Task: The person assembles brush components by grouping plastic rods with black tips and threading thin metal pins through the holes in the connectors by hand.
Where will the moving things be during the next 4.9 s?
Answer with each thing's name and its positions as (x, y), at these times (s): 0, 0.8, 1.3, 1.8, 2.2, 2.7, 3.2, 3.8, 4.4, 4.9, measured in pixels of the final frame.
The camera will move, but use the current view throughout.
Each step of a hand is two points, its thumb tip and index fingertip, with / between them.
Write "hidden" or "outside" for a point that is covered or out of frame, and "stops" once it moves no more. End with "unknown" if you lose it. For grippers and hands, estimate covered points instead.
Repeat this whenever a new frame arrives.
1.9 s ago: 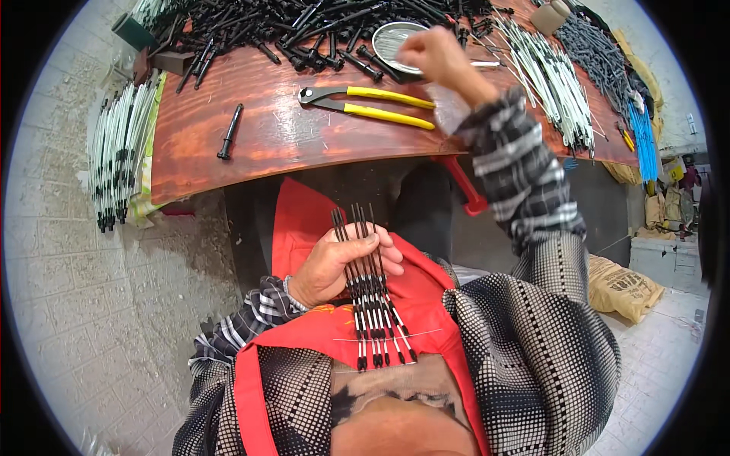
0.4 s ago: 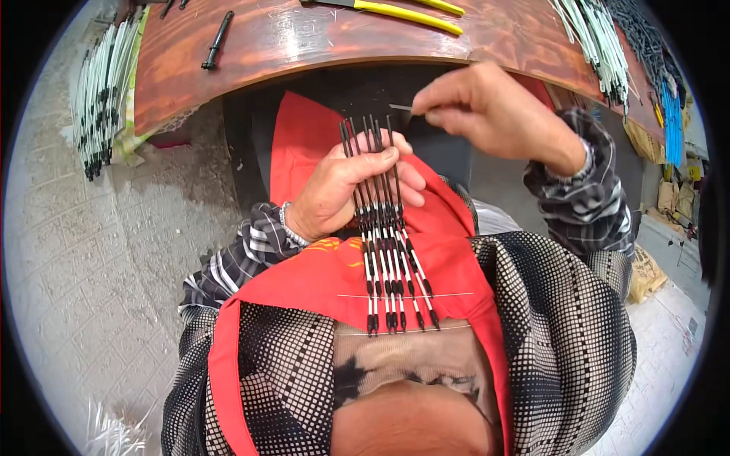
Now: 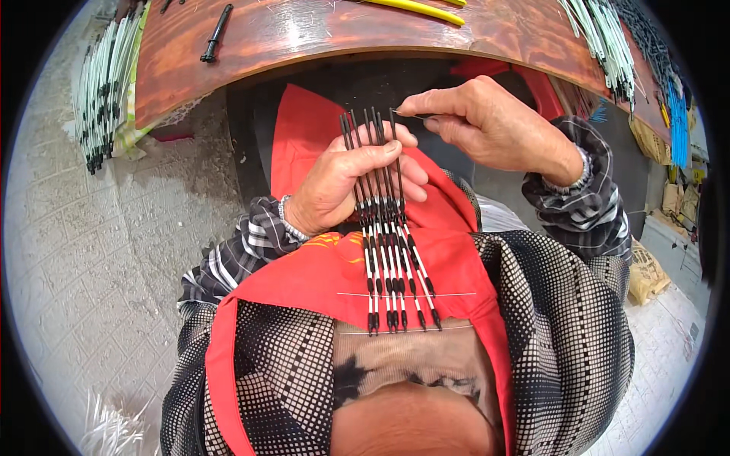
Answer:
thin metal pin: (416, 115) (394, 111) (380, 114) (377, 115) (369, 129) (384, 115) (388, 112) (382, 116) stops
left hand: (389, 143)/(409, 142) (383, 136)/(417, 138) (379, 136)/(413, 134) (366, 137)/(406, 138) (373, 153)/(409, 158) (374, 143)/(411, 153) (378, 141)/(415, 150) stops
right hand: (441, 125)/(412, 108) (432, 113)/(409, 105) (415, 109)/(393, 104) (401, 119)/(379, 110) (372, 132)/(383, 123) (393, 127)/(405, 136) (394, 115)/(416, 123) (387, 122)/(400, 127) (388, 127)/(394, 124) (387, 127)/(390, 124)

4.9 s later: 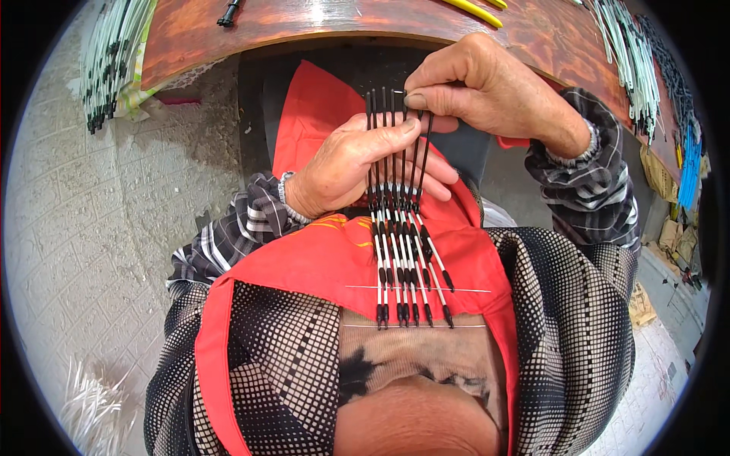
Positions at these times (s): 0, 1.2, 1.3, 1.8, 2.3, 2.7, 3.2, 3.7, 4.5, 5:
bundle of black-tipped jointed rods: (396, 207) (396, 208) (396, 208) (396, 210) (396, 210) (394, 210) (391, 212) (388, 211) (393, 197) (397, 193)
thin metal pin: (411, 92) (402, 89) (401, 89) (401, 93) (392, 92) (393, 94) (389, 93) (402, 96) (376, 88) (385, 86)
left hand: (417, 116)/(446, 134) (419, 125)/(455, 141) (418, 127)/(455, 141) (417, 127)/(449, 147) (419, 135)/(449, 156) (403, 153)/(451, 145) (406, 157)/(451, 155) (404, 156)/(452, 145) (388, 102)/(411, 129) (396, 97)/(414, 122)
right hand: (421, 104)/(423, 103) (409, 94)/(400, 90) (409, 96)/(397, 91) (414, 100)/(401, 91) (402, 102)/(389, 93) (395, 103)/(390, 96) (393, 105)/(388, 98) (455, 116)/(449, 110) (454, 232)/(423, 199) (417, 233)/(367, 223)

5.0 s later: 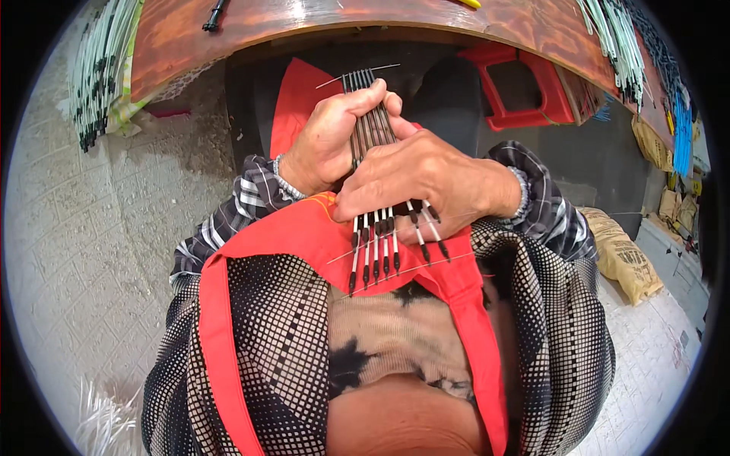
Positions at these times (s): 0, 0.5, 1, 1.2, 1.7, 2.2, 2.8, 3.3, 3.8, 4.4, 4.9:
bundle of black-tipped jointed rods: (379, 177) (375, 174) (377, 199) (381, 191) (397, 97) (370, 36) (377, 7) (400, 4) (399, 3) (397, 7) (387, 4)
left hand: (373, 83)/(392, 105) (400, 103)/(403, 109) (377, 167)/(345, 162) (402, 141)/(386, 124) (394, 119)/(421, 112) (357, 19)/(377, 14) outside outside outside outside outside
right hand: (402, 216)/(348, 208) (381, 223)/(352, 210) (378, 238)/(348, 221) (378, 219)/(352, 203) (382, 117)/(374, 111) (346, 14)/(333, 18) outside outside outside outside outside

